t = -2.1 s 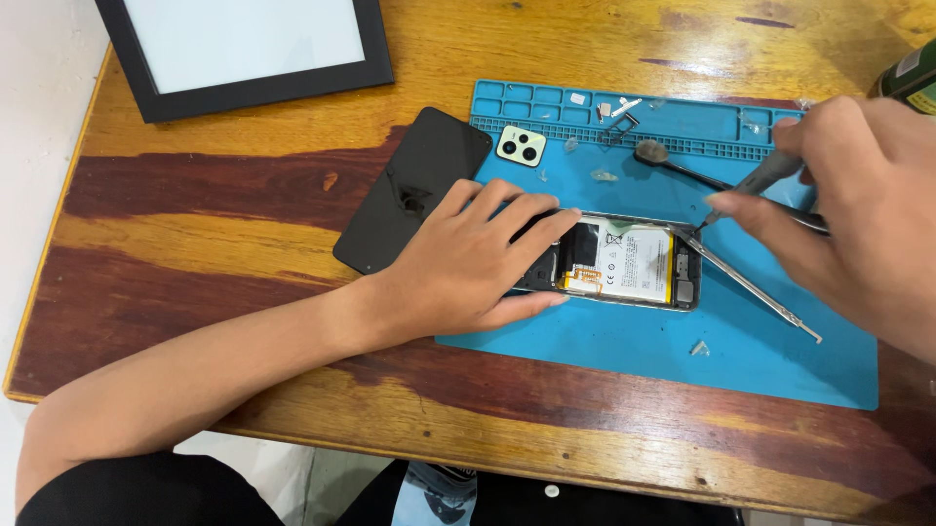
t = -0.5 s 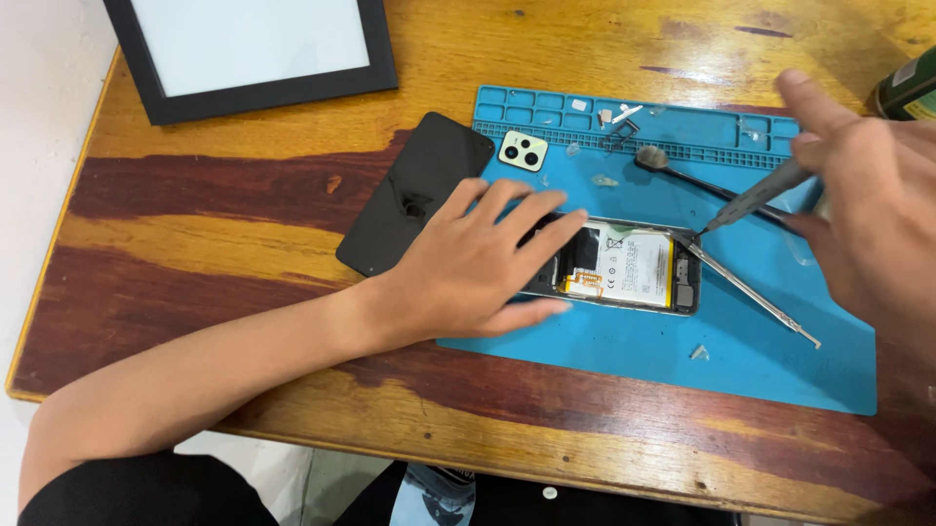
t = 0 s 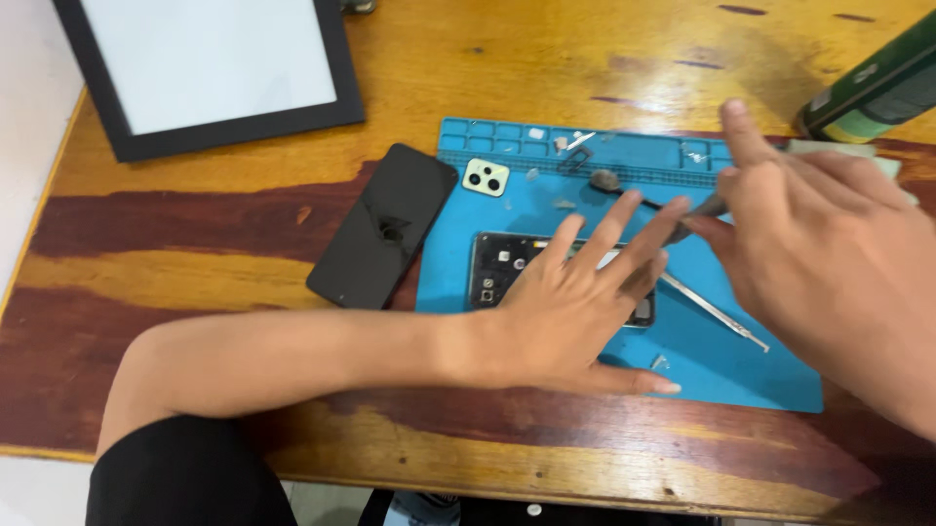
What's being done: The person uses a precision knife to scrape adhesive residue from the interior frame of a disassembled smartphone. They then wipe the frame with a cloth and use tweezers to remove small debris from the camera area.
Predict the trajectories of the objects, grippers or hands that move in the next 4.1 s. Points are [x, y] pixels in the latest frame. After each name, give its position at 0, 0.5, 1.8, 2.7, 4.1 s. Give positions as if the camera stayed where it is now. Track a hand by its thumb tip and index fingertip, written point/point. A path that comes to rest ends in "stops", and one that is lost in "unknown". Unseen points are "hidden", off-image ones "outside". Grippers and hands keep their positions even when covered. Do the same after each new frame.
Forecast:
gray precision screwdriver: [708, 210] [695, 212] [733, 231] [707, 274] [698, 289]
silver precision knife: [712, 310] [713, 340] [697, 341] stops
left hand: [659, 387]/[640, 261] [653, 473]/[653, 345] [635, 495]/[671, 427] stops
right hand: [701, 226]/[742, 168] [700, 250]/[715, 115] [733, 247]/[783, 202] [704, 300]/[725, 248] [678, 290]/[760, 296]

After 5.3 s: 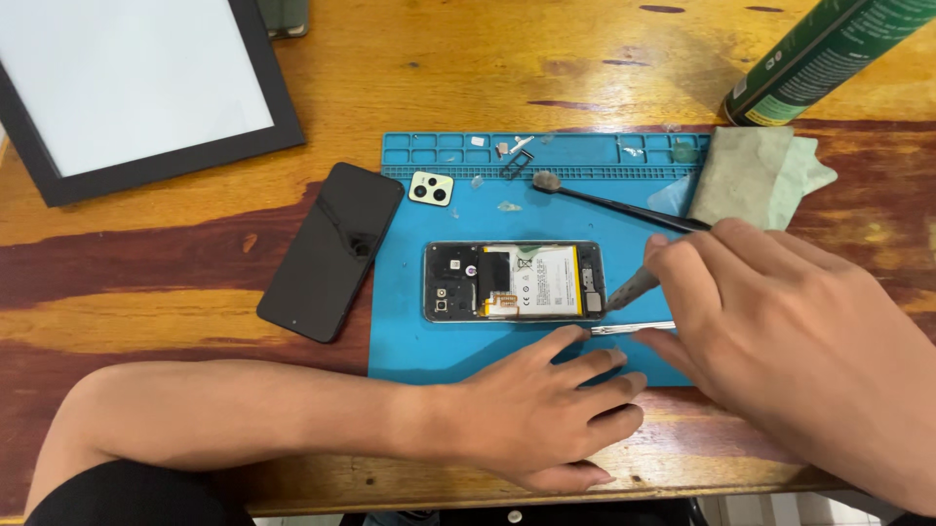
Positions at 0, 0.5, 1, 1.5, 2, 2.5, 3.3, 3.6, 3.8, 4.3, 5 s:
disassembled smartphone frame: [513, 282] [513, 282] [513, 282] [513, 282] [529, 282] [544, 279] [550, 261] [549, 224] [532, 194] [502, 198] [489, 175]
gray precision screwdriver: [638, 285] [633, 288] [623, 277] [615, 276] [638, 266] [713, 239] [740, 239] [715, 259] [704, 285] [650, 252] [596, 278]
silver precision knife: [638, 327] [638, 327] [638, 327] [638, 327] [638, 327] [638, 327] [638, 327] [638, 327] [638, 327] [638, 327] [563, 327]
left hand: [606, 482]/[624, 413] [604, 483]/[620, 417] [603, 480]/[620, 416] [595, 481]/[612, 415] [511, 339]/[501, 246] [515, 313]/[524, 220] [507, 273]/[534, 223] [509, 248]/[521, 220] [508, 233]/[515, 202] [527, 138]/[558, 208] [501, 94]/[553, 174]
right hand: [656, 336]/[682, 283] [664, 324]/[674, 276] [635, 297]/[673, 265] [626, 306]/[650, 246] [644, 278]/[662, 228] [736, 256]/[753, 221] [762, 248]/[794, 207] [745, 280]/[769, 235] [731, 309]/[749, 276] [696, 261]/[701, 237] [620, 380]/[584, 357]

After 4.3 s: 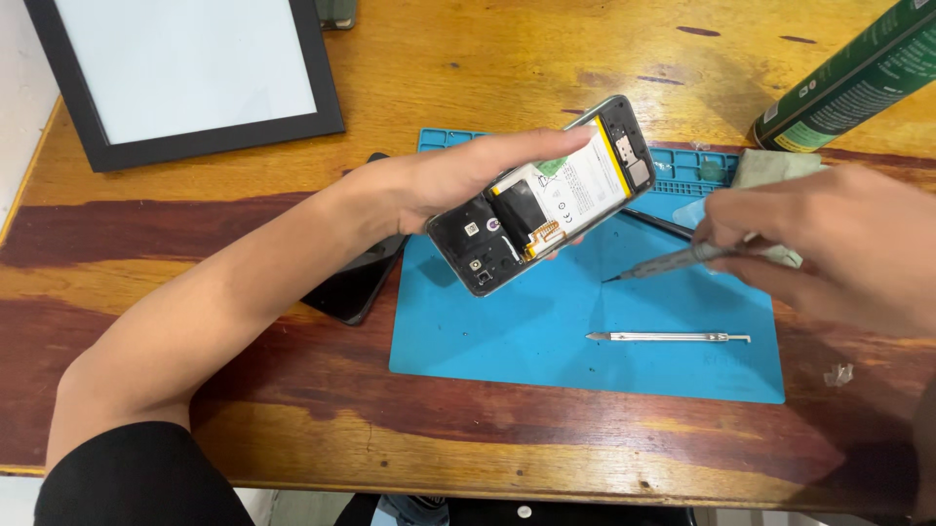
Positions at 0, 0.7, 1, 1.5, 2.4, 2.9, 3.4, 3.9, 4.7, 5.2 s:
disassembled smartphone frame: [541, 196] [535, 171] [479, 78] [480, 74] [477, 77] [494, 87] [544, 322] [548, 358] [559, 266] [569, 315]
silver precision knife: [668, 338] [590, 326] hidden hidden hidden hidden [663, 355] [663, 355] [708, 343] [640, 248]
left hand: [581, 137]/[596, 210] [566, 92]/[598, 175] outside/[515, 46] outside/[490, 43] outside/[485, 60] outside/[553, 61] [571, 310]/[578, 301] [566, 391]/[566, 346] [559, 324]/[597, 229] [570, 361]/[611, 263]
right hand: [724, 274]/[731, 251] [640, 383]/[606, 358] [626, 376]/[610, 376] [592, 342]/[588, 336] [502, 360]/[495, 353] [471, 352]/[466, 338] [582, 276]/[580, 264] [499, 257]/[489, 245] [652, 344]/[637, 300] [667, 249]/[699, 232]

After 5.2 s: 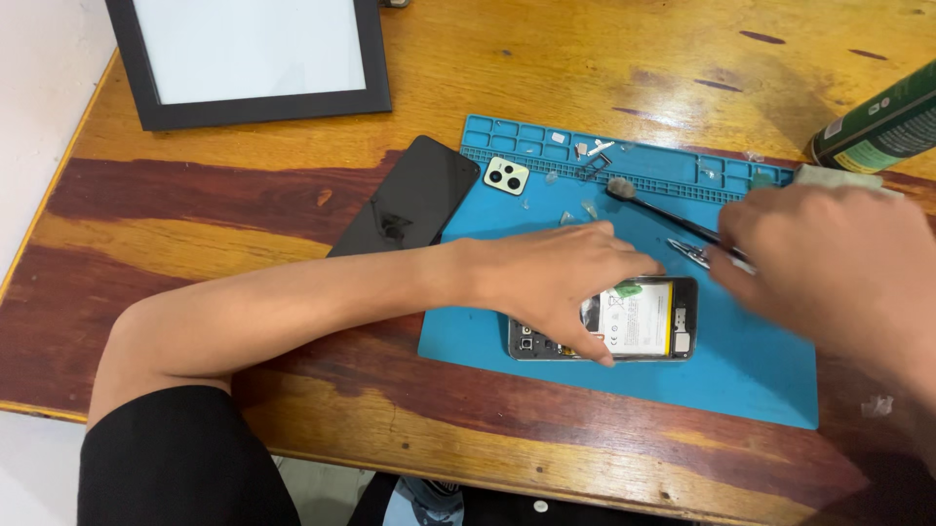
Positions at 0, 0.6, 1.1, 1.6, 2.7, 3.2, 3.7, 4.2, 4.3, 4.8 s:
silver precision knife: [695, 256] [781, 301] stops
black-handled cleaning brush: [687, 224] [687, 224] [687, 224] [687, 224] hidden [663, 214] [705, 233] [625, 269] [581, 274] [615, 271]
left hand: [604, 364]/[657, 269] [547, 346]/[651, 282] [581, 232]/[621, 171] [578, 224]/[612, 159] [533, 223]/[543, 200] [509, 249]/[514, 236] [505, 330]/[487, 257] [505, 368]/[489, 285] [506, 367]/[488, 285] [505, 363]/[503, 296]
right hand: [718, 260]/[753, 245] [562, 369]/[561, 343] [547, 432]/[498, 405] [520, 418]/[493, 392] [623, 209]/[611, 192] [673, 229]/[693, 223] [710, 248]/[682, 226] [636, 286]/[609, 262] [621, 301]/[577, 271] [647, 292]/[613, 260]

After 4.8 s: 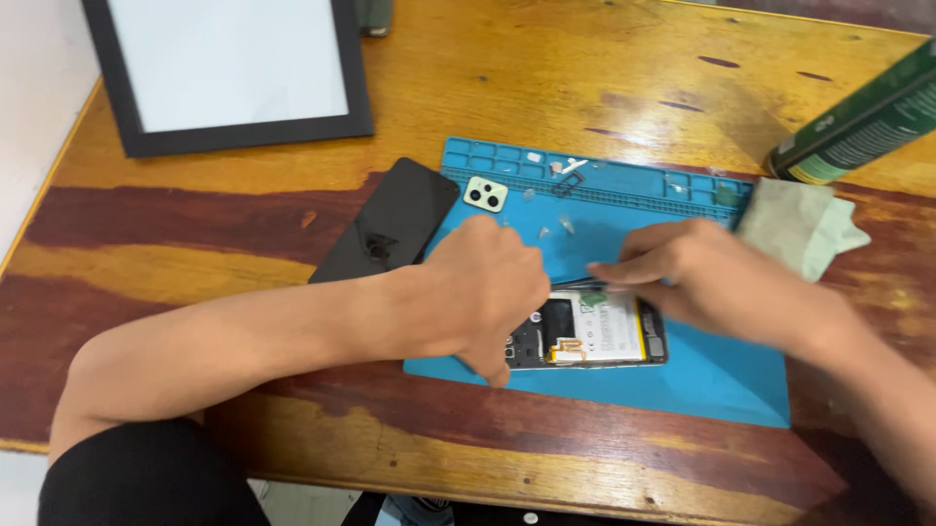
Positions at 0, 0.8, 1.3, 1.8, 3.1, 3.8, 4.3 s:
disassembled smartphone frame: [578, 327] [581, 329] [581, 324] [579, 326] [594, 320] [556, 209] [590, 258]
black-handled cleaning brush: [588, 282] [703, 266] [610, 278] [629, 257] [633, 232] stops
gray-green cleaning cloth: [797, 225] [797, 225] [797, 225] [797, 225] [704, 301] [682, 360] [748, 202]
left hand: [488, 376]/[484, 310] [492, 368]/[489, 306] [491, 366]/[490, 305] [488, 363]/[490, 303] [513, 333]/[535, 254] [541, 146]/[625, 181] [567, 193]/[643, 236]
right hand: [621, 302]/[587, 272] [717, 272]/[700, 264] [629, 287]/[607, 268] [634, 275]/[611, 250] [657, 336]/[691, 320] [625, 405]/[635, 334] [714, 223]/[819, 126]

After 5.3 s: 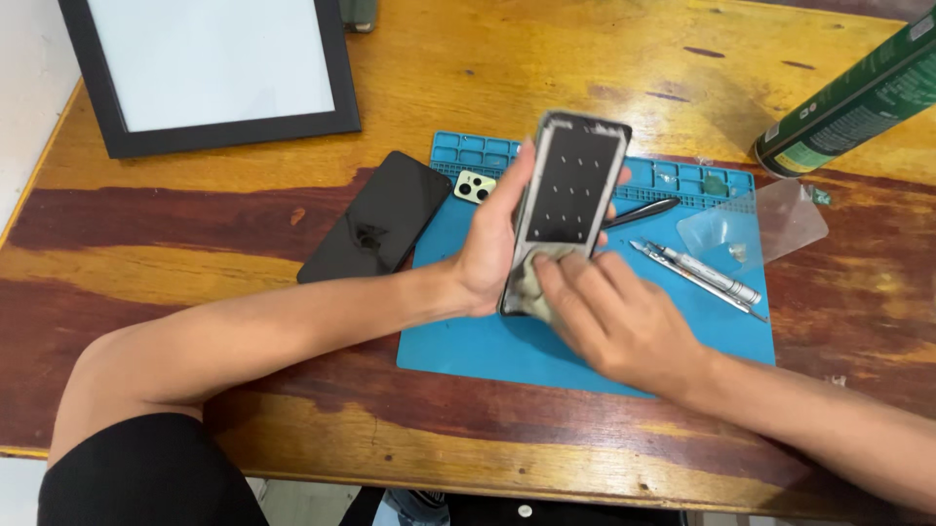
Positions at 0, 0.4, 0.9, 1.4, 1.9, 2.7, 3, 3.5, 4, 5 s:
disassembled smartphone frame: [566, 215] [552, 190] [574, 190] [568, 195] [521, 231] [531, 226] [541, 231] [540, 228] [543, 226] [536, 226]
gray-green cleaning cloth: [535, 283] [525, 318] [537, 304] [557, 290] [549, 304] [576, 286] [597, 277] [627, 249] [643, 210] [815, 110]
left hand: [525, 138]/[615, 153] [499, 139]/[585, 143] [531, 163]/[605, 156] [546, 148]/[605, 161] [474, 207]/[551, 202] [492, 216]/[554, 224] [505, 227]/[562, 229] [508, 223]/[558, 244] [506, 219]/[560, 234] [471, 181]/[582, 203]
right hand: [555, 298]/[543, 258] [532, 328]/[517, 293] [540, 307]/[539, 288] [553, 305]/[537, 290] [540, 327]/[540, 295] [559, 297]/[572, 272] [558, 286]/[571, 263] [580, 255]/[593, 231] [600, 216]/[615, 196] [724, 142]/[793, 62]

